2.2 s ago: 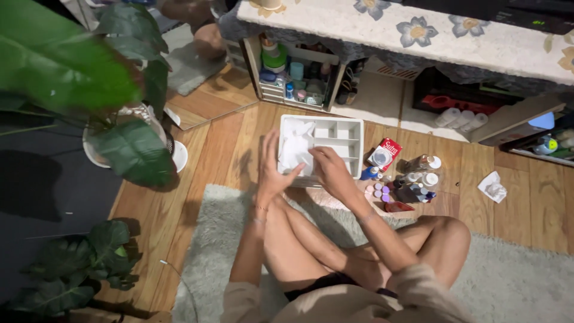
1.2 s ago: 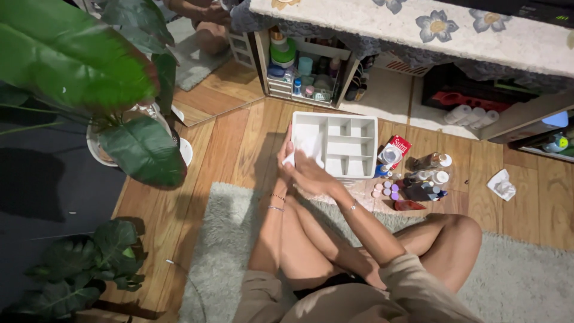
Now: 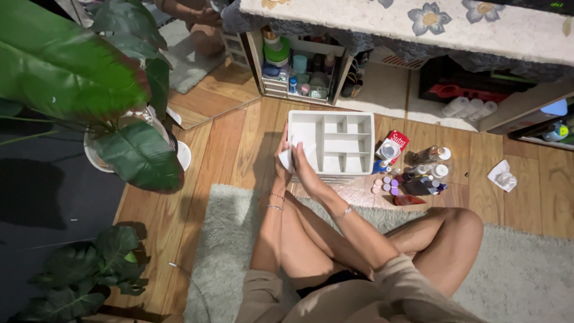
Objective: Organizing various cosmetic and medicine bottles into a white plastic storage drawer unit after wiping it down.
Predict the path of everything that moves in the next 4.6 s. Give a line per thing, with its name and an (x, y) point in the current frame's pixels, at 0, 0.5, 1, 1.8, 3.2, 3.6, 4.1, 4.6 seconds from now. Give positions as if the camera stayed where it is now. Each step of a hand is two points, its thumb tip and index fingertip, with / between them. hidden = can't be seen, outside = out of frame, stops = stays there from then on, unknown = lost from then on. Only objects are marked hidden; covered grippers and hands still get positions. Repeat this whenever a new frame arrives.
white cleaning wipe: (291, 157) (296, 157) (304, 127) (296, 128) (306, 159) (308, 153) (315, 135) (312, 158)
right hand: (300, 144)/(288, 144) (295, 149)/(286, 143) (284, 115)/(294, 119) (301, 109)/(296, 115) (287, 187)/(303, 167) (283, 183)/(297, 168) (320, 170)/(317, 138) (317, 195)/(325, 171)

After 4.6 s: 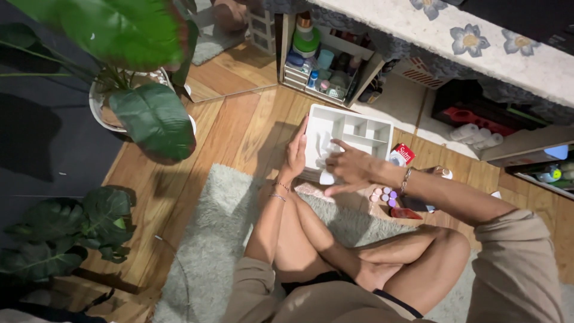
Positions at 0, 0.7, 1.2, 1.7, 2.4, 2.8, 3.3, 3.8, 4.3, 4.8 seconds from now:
white cleaning wipe: (326, 157) (328, 159) (324, 163) (320, 151) (314, 148) (319, 149) (321, 133) (318, 122) (328, 154) (336, 121)
right hand: (326, 194)/(334, 172) (324, 195)/(330, 163) (325, 163)/(322, 153) (329, 151)/(313, 146) (319, 164)/(312, 162) (294, 184)/(308, 159) (297, 179)/(313, 139) (292, 155)/(322, 132) (306, 192)/(341, 188) (304, 157)/(333, 132)

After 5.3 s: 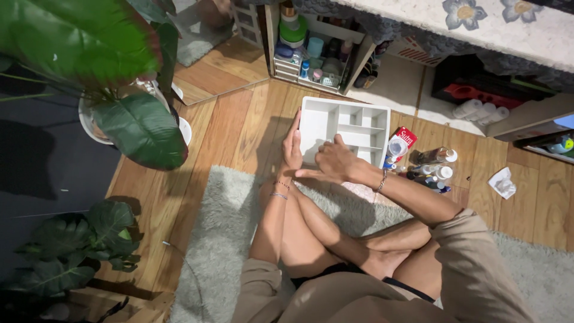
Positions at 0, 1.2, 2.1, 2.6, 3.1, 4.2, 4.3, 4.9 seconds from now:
white cleaning wipe: (321, 146) (309, 105) (310, 101) (316, 110) hidden (308, 112) (307, 111) (319, 112)
right hand: (300, 178)/(334, 173) (314, 123)/(313, 120) (315, 117)/(313, 116) (307, 131)/(304, 114) (307, 154)/(303, 150) (314, 137)/(306, 115) (309, 129)/(306, 117) (324, 127)/(326, 125)

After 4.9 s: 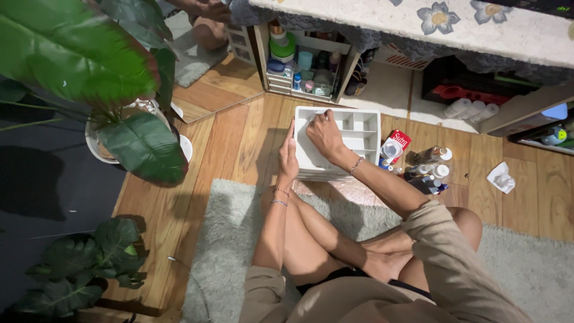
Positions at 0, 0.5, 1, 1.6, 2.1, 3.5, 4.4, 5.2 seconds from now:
white cleaning wipe: (312, 118) (310, 119) (305, 111) (299, 100) (317, 111) (310, 153) (308, 150) (303, 122)
right hand: (318, 131)/(320, 130) (315, 127)/(314, 122) (306, 126)/(298, 116) (308, 118)/(295, 107) (331, 126)/(313, 117) (318, 164)/(314, 165) (319, 162)/(314, 163) (310, 124)/(307, 116)

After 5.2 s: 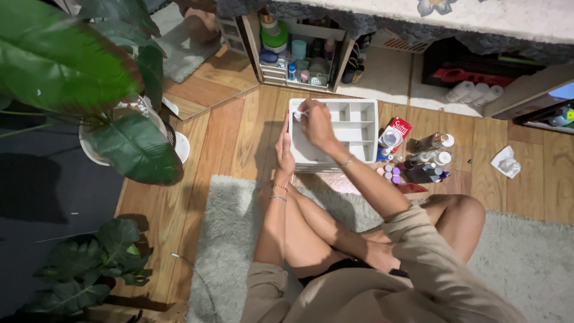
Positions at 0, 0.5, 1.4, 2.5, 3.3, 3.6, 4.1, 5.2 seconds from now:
white cleaning wipe: (299, 115) (297, 155) (312, 94) (330, 150) (329, 155) (328, 151) (329, 153) (328, 156)
right hand: (305, 116)/(302, 108) (304, 157)/(298, 150) (317, 108)/(310, 105) (337, 153)/(334, 149) (336, 160)/(336, 155) (330, 158)/(331, 151) (333, 156)/(331, 155) (333, 156)/(333, 156)

